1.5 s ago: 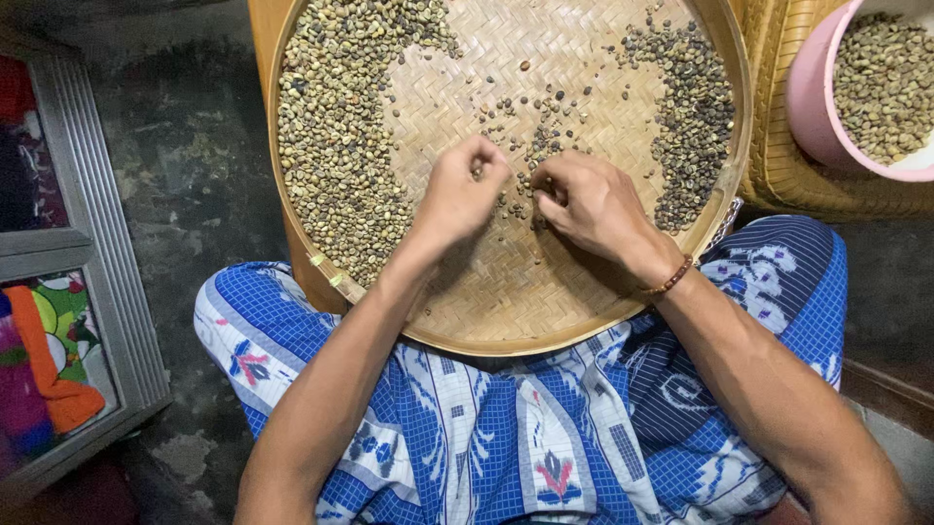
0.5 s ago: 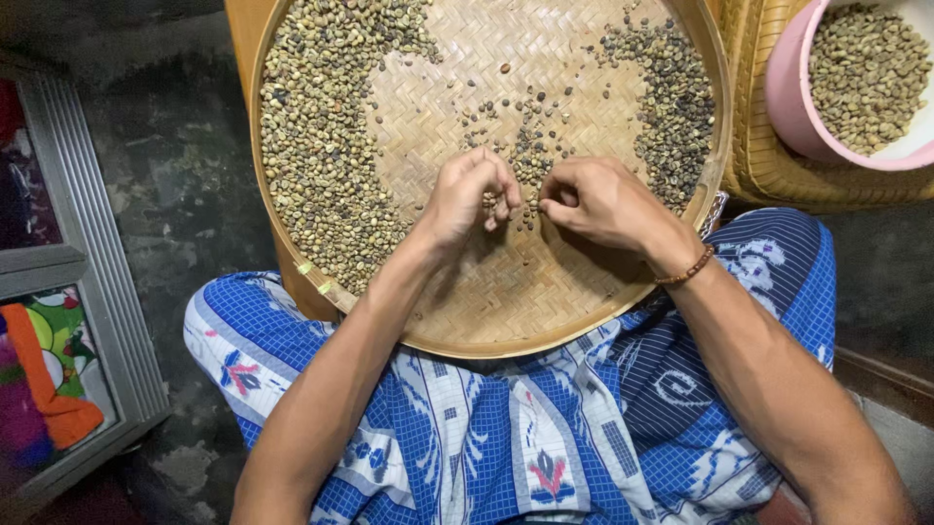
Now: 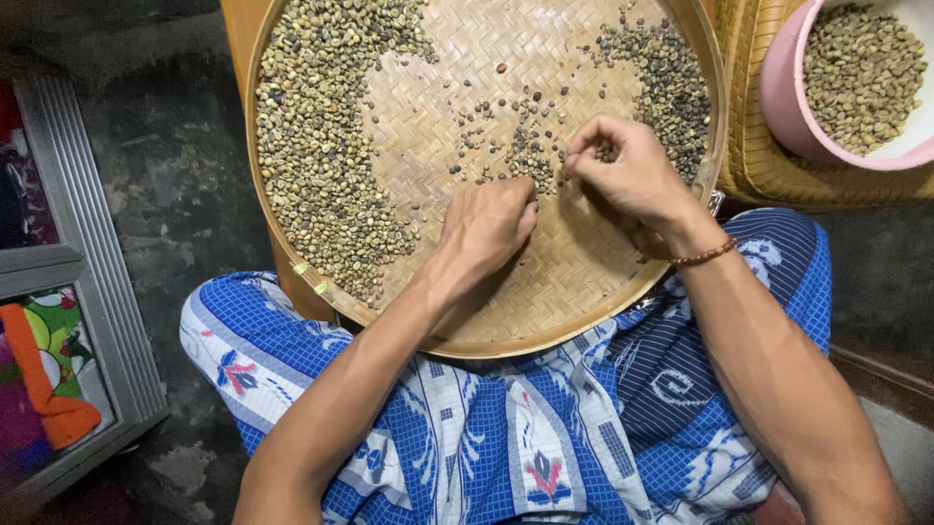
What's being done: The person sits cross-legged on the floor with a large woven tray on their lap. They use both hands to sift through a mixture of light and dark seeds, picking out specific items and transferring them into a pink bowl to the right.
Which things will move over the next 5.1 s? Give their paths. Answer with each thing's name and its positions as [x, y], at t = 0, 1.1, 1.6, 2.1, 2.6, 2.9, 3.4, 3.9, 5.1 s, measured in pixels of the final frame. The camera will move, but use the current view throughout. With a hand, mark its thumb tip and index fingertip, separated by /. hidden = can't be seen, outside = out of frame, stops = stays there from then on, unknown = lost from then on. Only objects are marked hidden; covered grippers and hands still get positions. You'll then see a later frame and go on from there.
handful of light coffee beans: hidden [487, 182] [626, 170] hidden hidden hidden hidden hidden hidden
left hand: [524, 203]/[516, 211] [513, 201]/[509, 194] [641, 150]/[638, 155] outside [645, 114]/[631, 88] [585, 238]/[572, 163] [546, 199]/[521, 127] [532, 172]/[524, 162] [515, 150]/[506, 143]
right hand: [577, 165]/[577, 163] [563, 165]/[570, 167] [661, 167]/[666, 195] outside [674, 143]/[672, 145] [627, 170]/[631, 170] [608, 202]/[615, 198] [606, 128]/[597, 138] [576, 171]/[578, 168]

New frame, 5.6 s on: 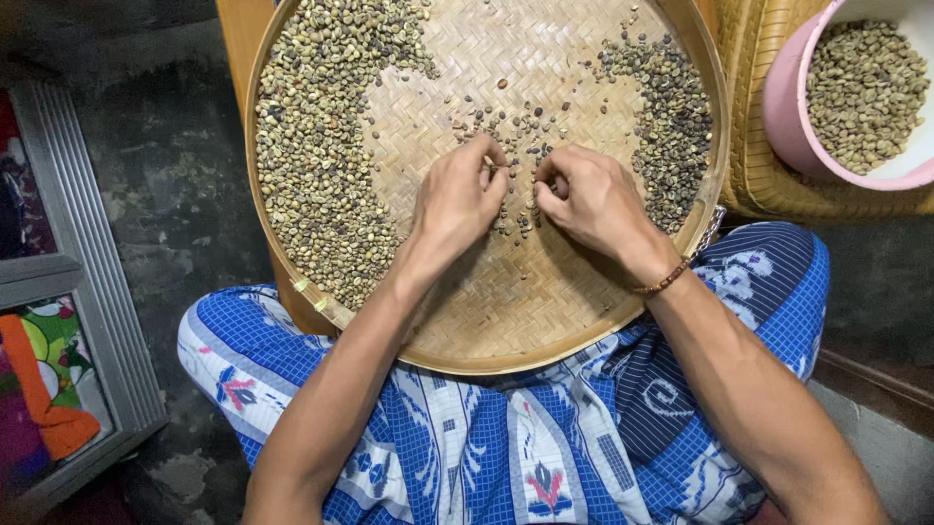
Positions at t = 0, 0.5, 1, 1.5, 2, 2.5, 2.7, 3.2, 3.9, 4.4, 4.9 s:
handful of light coffee beans: [489, 166] [487, 168] [495, 173] [479, 178] [462, 183] [457, 185] [455, 186] [450, 188] hidden hidden hidden
left hand: [491, 175]/[496, 170] [503, 160]/[503, 166] [512, 173]/[510, 174] [514, 181]/[511, 181] [486, 180]/[486, 184] [482, 196]/[481, 205] [483, 197]/[483, 199] [463, 196]/[469, 189] [450, 165]/[456, 174] [485, 178]/[474, 179] [470, 160]/[472, 159]
right hand: [542, 185]/[545, 182] [551, 178]/[549, 175] [550, 169]/[548, 170] [555, 189]/[550, 182] [553, 200]/[555, 194] [548, 186]/[548, 179] [531, 206]/[536, 197] [529, 182]/[527, 178] [530, 151]/[526, 147] [518, 169]/[519, 162] [519, 159]/[513, 160]

